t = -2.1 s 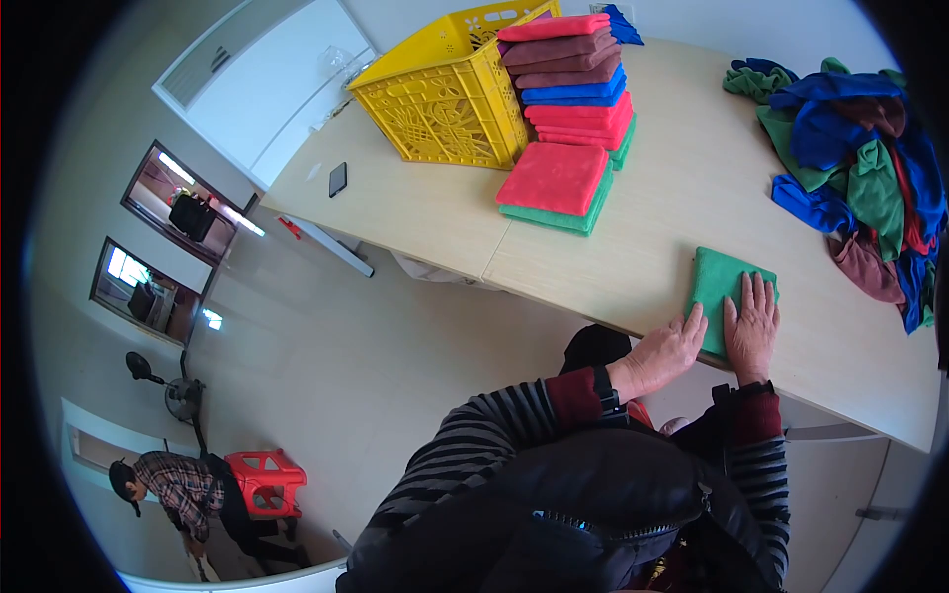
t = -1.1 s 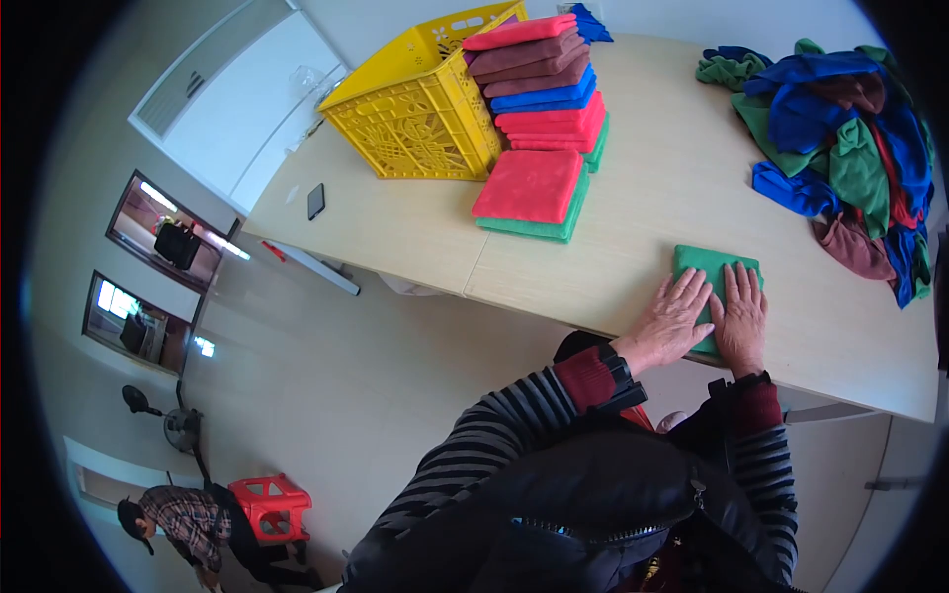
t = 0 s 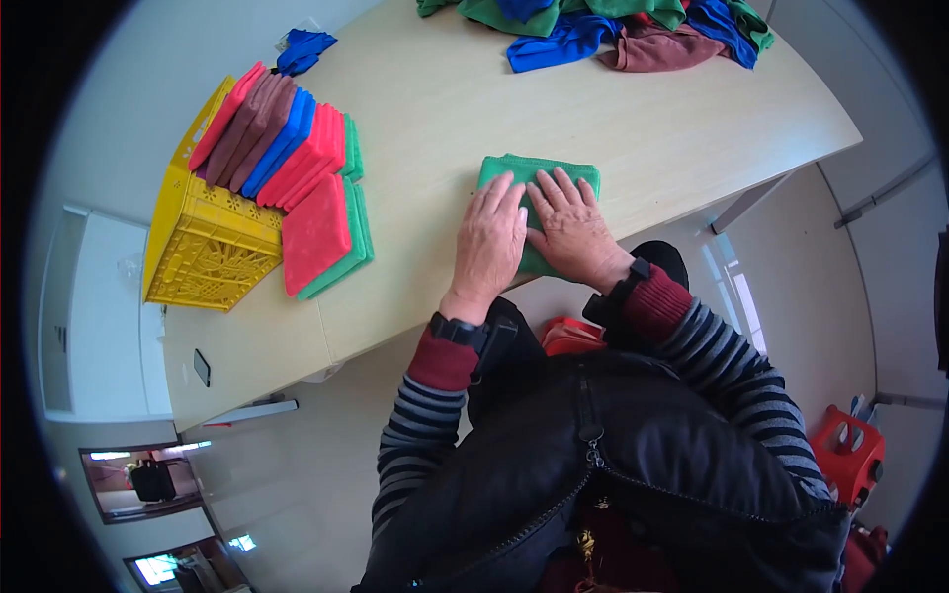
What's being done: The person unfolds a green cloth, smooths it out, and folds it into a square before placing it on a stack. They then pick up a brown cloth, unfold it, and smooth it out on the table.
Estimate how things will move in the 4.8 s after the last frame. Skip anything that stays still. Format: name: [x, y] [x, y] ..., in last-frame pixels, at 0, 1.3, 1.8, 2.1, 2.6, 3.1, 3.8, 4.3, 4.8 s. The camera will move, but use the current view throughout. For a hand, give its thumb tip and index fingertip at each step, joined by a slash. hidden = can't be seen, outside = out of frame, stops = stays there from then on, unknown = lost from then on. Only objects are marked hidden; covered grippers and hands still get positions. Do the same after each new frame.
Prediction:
left hand: [532, 219]/[522, 192] [540, 274]/[523, 232] [524, 223]/[508, 194] [523, 218]/[503, 185] [494, 207]/[471, 183] [503, 214]/[479, 186] [519, 213]/[495, 184] [514, 215]/[488, 186] [507, 219]/[480, 190]
right hand: [529, 228]/[532, 184] [537, 221]/[539, 183] [517, 231]/[518, 191] [521, 219]/[526, 174] [530, 211]/[535, 170] [528, 223]/[522, 183] [521, 231]/[516, 190] [521, 233]/[513, 192] [519, 234]/[507, 194]

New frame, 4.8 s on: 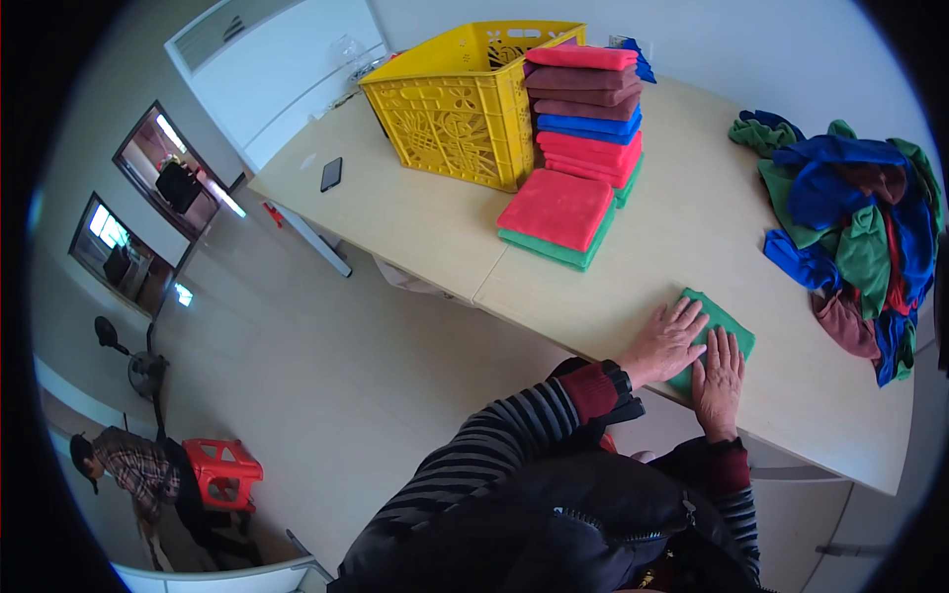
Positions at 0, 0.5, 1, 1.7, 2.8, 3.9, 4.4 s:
left hand: [700, 348]/[702, 314] [695, 343]/[696, 309] [651, 322]/[650, 308] [686, 391]/[702, 358] [659, 357]/[683, 347] unknown

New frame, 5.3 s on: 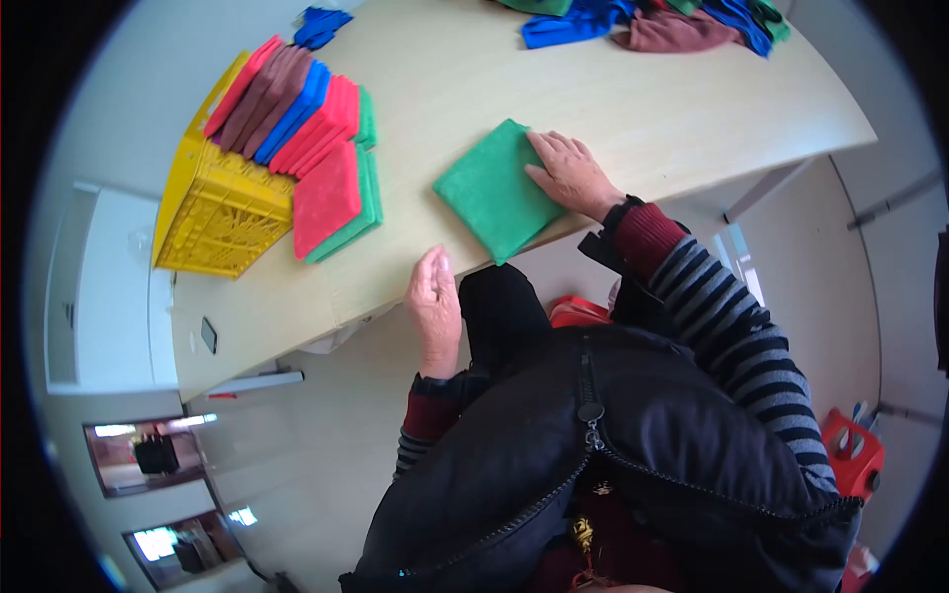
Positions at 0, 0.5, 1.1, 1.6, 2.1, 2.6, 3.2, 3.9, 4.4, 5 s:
folded green cloth: [504, 188] [459, 283] [282, 189] [310, 191] stops
brown cloth: [675, 33] [675, 33] [675, 33] [675, 33] [675, 33] [675, 33] [680, 28] [546, 144] [522, 165] [520, 177]
left hand: [446, 263]/[434, 245] [422, 300]/[440, 282] [251, 209]/[267, 196] [283, 210]/[298, 198] [338, 245]/[346, 235] [459, 215]/[460, 216] [457, 214]/[456, 217] [469, 207]/[459, 203] [474, 201]/[469, 201] [453, 181]/[449, 180]
right hand: [532, 169]/[530, 132] [482, 252]/[463, 211] [555, 188]/[546, 164] [552, 189]/[545, 165] [643, 159]/[635, 151] [727, 25]/[725, 22] [659, 44]/[661, 32] [504, 206]/[500, 199] [519, 227]/[510, 224] [532, 229]/[521, 225]

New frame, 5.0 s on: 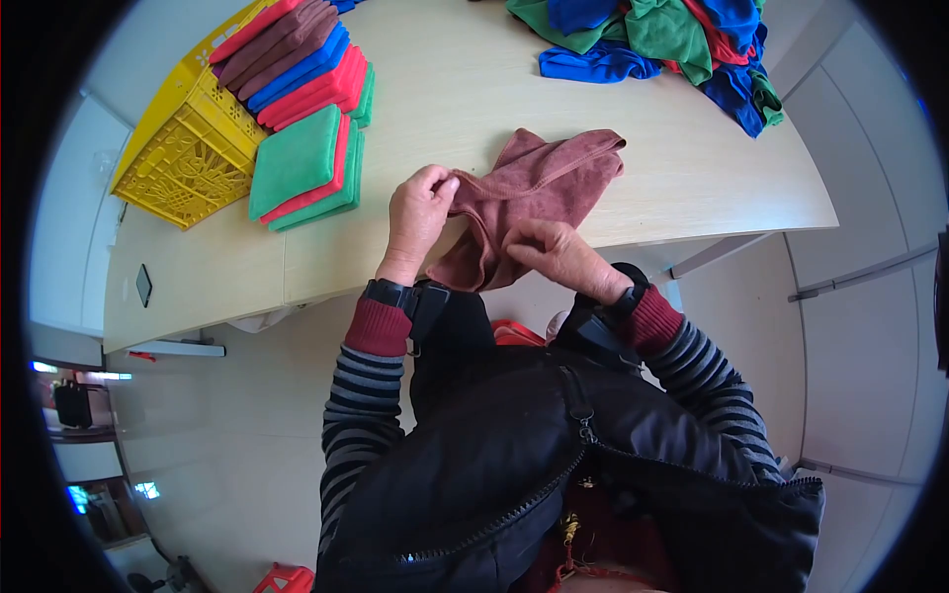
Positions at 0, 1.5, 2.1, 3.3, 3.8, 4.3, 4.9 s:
brown cloth: [526, 193] [521, 217] [523, 225] [530, 178] [538, 197] [553, 208] [557, 210]
left hand: [451, 181]/[446, 179] [476, 156]/[473, 156] [485, 169]/[484, 163] [425, 235]/[417, 220] [434, 198]/[419, 173] [459, 200]/[450, 183] [467, 187]/[461, 186]
right hand: [518, 245]/[508, 239] [511, 168]/[509, 158] [511, 166]/[506, 157] [651, 81]/[641, 69] [676, 130]/[667, 122] [676, 165]/[668, 159] [679, 174]/[671, 168]

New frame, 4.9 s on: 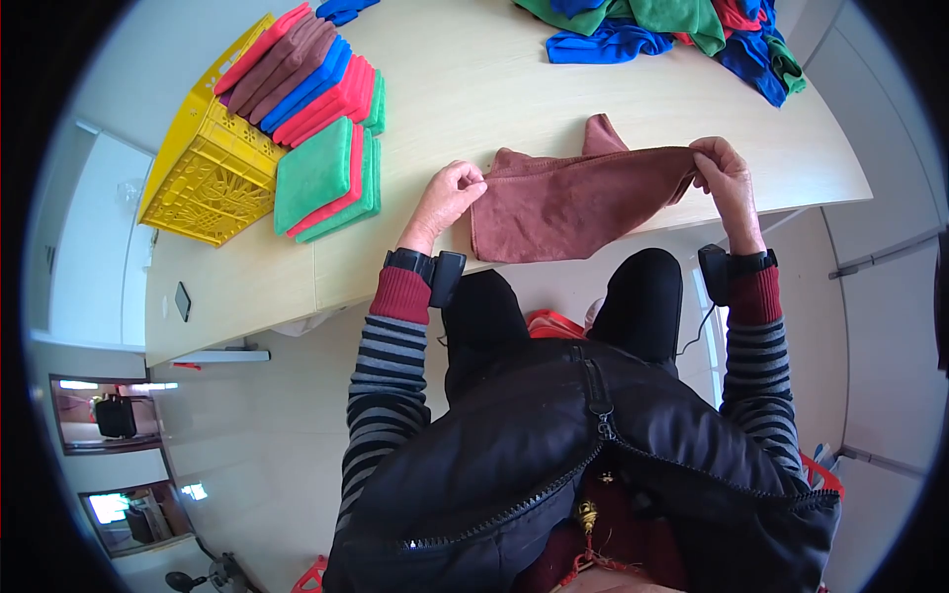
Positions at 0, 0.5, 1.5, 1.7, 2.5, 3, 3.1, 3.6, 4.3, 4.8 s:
brown cloth: [575, 200] [564, 144] [540, 48] [510, 4] [538, 161] stops
left hand: [483, 185]/[476, 185] [411, 131]/[409, 129] [360, 3]/[357, 2] [336, 6]/[330, 4] [446, 258]/[447, 251] [451, 263]/[450, 255] [453, 264]/[452, 257] [463, 249]/[455, 247] unknown
right hand: [698, 153]/[689, 147] [732, 111]/[723, 105] outside outside [670, 215]/[665, 210] [663, 214]/[663, 210] [649, 212]/[649, 207] [542, 220]/[552, 179] [624, 172]/[637, 135] [562, 148]/[568, 113]

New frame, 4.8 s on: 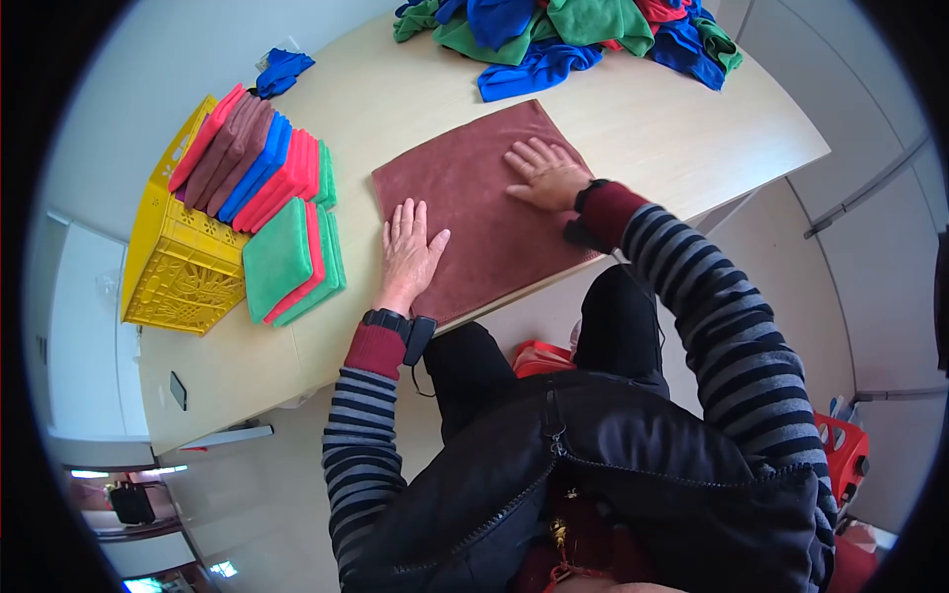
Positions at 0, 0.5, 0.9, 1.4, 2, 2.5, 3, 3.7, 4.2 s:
left hand: [446, 233]/[419, 202] [457, 190]/[433, 162] [442, 175]/[424, 152] [418, 170]/[393, 157] [410, 174]/[380, 163] [410, 178]/[381, 168] [416, 181]/[388, 167] [430, 173]/[408, 152] [437, 172]/[422, 150]
right hand: [508, 191]/[508, 153] [479, 173]/[479, 137] [478, 150]/[480, 121] [506, 128]/[519, 102] [526, 131]/[526, 109] unknown

